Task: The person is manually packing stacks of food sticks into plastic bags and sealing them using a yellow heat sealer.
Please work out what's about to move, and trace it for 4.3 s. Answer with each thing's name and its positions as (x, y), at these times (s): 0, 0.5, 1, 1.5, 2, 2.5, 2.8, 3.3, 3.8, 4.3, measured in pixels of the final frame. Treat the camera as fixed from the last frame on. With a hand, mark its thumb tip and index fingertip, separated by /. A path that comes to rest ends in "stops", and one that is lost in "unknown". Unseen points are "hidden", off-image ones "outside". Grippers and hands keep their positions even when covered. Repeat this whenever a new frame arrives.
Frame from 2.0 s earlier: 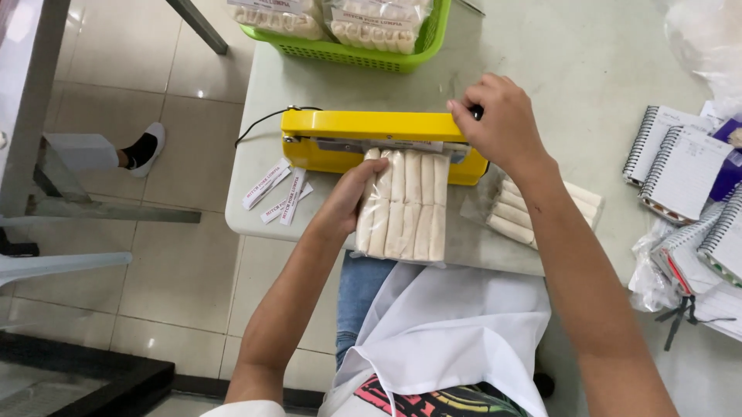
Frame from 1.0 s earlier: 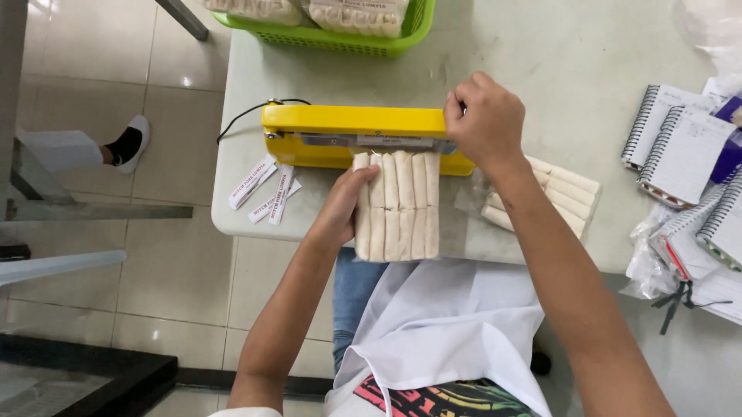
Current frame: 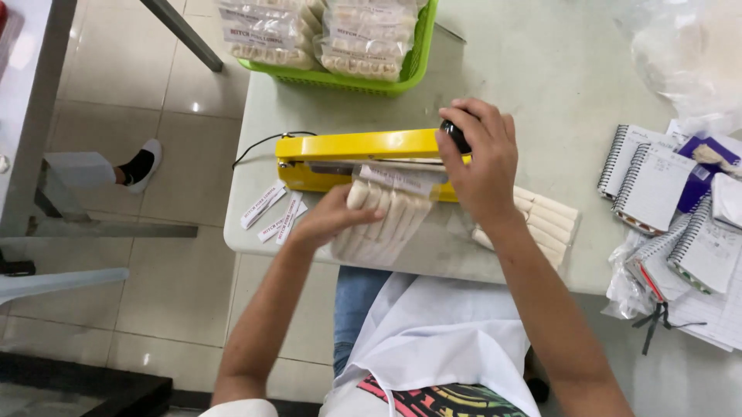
clear bag of food sticks: (383, 218) (339, 95) outside hidden hidden hidden hidden hidden hidden hidden
clear bag of food sticks: (529, 227) (529, 227) (526, 231) (457, 266) (456, 252) (463, 257) (456, 258) (462, 255) (393, 216) (375, 213)
right hand: (444, 134)/(451, 120) (465, 246)/(476, 232) (490, 238)/(483, 234) (509, 276)/(509, 260) (488, 247)/(486, 249) (459, 272)/(472, 232) (462, 248)/(458, 245) (495, 228)/(494, 230) (410, 154)/(416, 137) (422, 90)/(422, 109)

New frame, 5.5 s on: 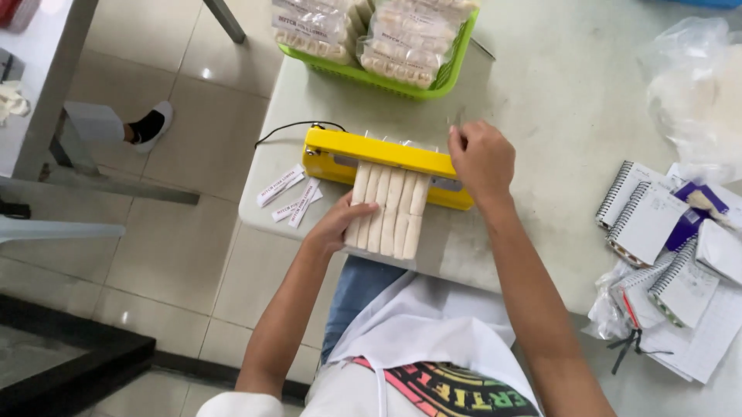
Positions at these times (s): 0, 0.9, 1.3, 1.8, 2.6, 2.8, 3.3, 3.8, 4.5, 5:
clear bag of food sticks: (388, 210) (414, 241) (425, 237) (431, 244) (443, 254) (445, 255) (442, 238) (402, 224) (395, 232) (398, 223)
white paper label with red print: (303, 203) (305, 195) (303, 193) (432, 234) (449, 252) (448, 252) (448, 231) (416, 175) (409, 183) (410, 175)
left hand: (379, 209)/(378, 192) (310, 210)/(296, 202) (299, 198)/(296, 196) (426, 224)/(426, 232) (436, 246)/(438, 245) (432, 249)/(433, 245) (428, 259)/(433, 237) (404, 203)/(400, 198) stops
right hand: (452, 134)/(464, 149) (449, 246)/(447, 246) (463, 244)/(460, 242) (460, 253)/(460, 247) (473, 251)/(464, 245) (480, 250)/(468, 248) (490, 233)/(479, 233) (503, 139)/(493, 152) (470, 147)/(477, 166) (470, 150)/(473, 169)

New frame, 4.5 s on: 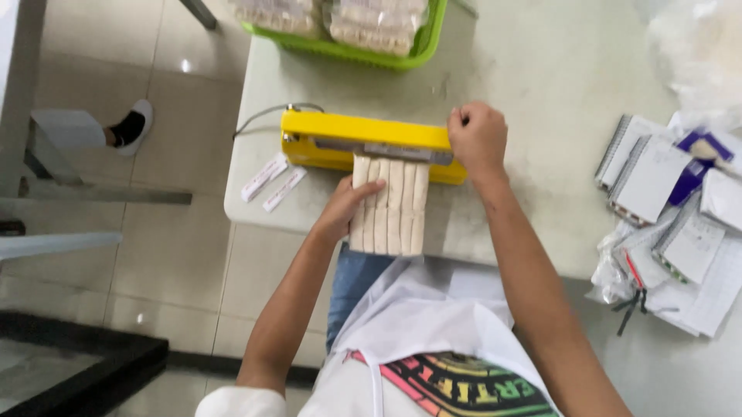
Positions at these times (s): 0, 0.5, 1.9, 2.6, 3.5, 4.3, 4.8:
yellow heat sealer: (376, 144) (376, 134) (378, 127) stops
clear bag of food sticks: (388, 205) (390, 195) outside outside hidden hidden hidden
left hand: (393, 173)/(386, 172) (394, 173)/(387, 171) outside outside outside outside outside
right hand: (460, 106)/(469, 126) (461, 110)/(465, 131) (735, 379)/(647, 379) (693, 151)/(641, 183) (606, 119)/(596, 106) (561, 91)/(586, 83) (566, 90)/(593, 81)

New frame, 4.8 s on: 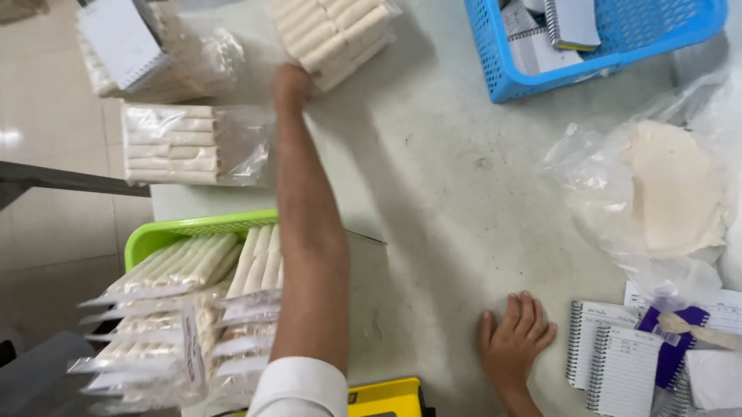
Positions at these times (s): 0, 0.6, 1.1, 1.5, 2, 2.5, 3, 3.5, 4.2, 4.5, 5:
stack of bagged food sticks: (334, 32) (394, 133) (446, 315) outside outside outside outside outside outside outside outside
left hand: (309, 90)/(303, 83) (409, 187)/(393, 185) (438, 378)/(435, 361) outside outside outside outside outside outside outside outside
right hand: (488, 311)/(511, 298) (495, 302)/(505, 291) (572, 332)/(534, 301) outside outside outside outside outside outside outside outside

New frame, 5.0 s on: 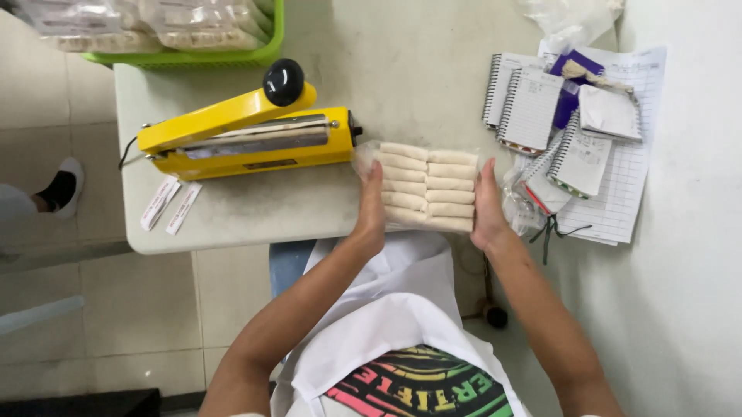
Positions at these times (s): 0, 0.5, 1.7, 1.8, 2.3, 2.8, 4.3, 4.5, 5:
left hand: (379, 154)/(364, 160) (396, 249)/(393, 244) (440, 191)/(440, 170) (434, 173)/(434, 142) (432, 166)/(418, 132) (453, 174)/(438, 136) (436, 192)/(441, 145) (432, 198)/(435, 141) (431, 192)/(436, 138)
right hand: (491, 151)/(447, 154) (476, 132)/(472, 126) (435, 181)/(442, 130) (433, 187)/(440, 139) (429, 174)/(435, 134) (463, 158)/(463, 124) (440, 170)/(444, 135) (435, 173)/(441, 135) (438, 169)/(437, 138)

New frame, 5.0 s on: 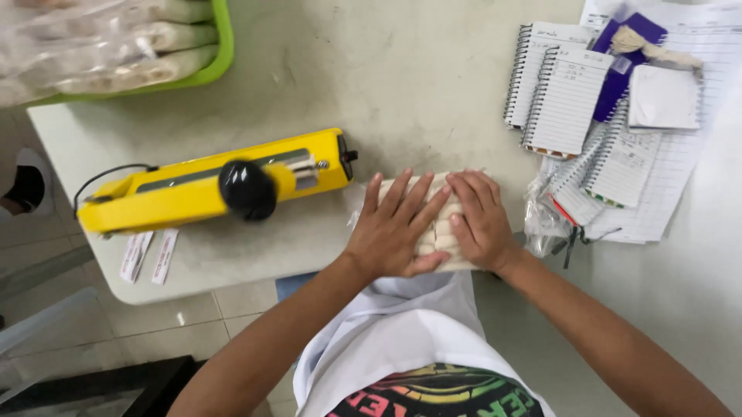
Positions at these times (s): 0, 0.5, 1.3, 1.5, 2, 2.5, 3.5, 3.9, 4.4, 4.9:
stack of bagged food sticks: (431, 222) (431, 222) (431, 222) (431, 222) (436, 227) (430, 245) (459, 222) (458, 237) (454, 217) (454, 217)
left hand: (448, 252)/(451, 189) (462, 263)/(476, 216) (462, 260)/(477, 226) (445, 269)/(466, 237) (401, 248)/(388, 235) (421, 279)/(397, 235) (377, 220)/(402, 209) (395, 245)/(372, 207) (453, 228)/(452, 183) (393, 223)/(374, 180)
right hand: (453, 215)/(449, 174) (427, 270)/(410, 225) (426, 255)/(406, 218) (463, 259)/(460, 202) (473, 182)/(469, 197) (456, 238)/(458, 207) (551, 199)/(488, 181) (528, 209)/(491, 192) (457, 227)/(453, 188) (458, 251)/(456, 228)

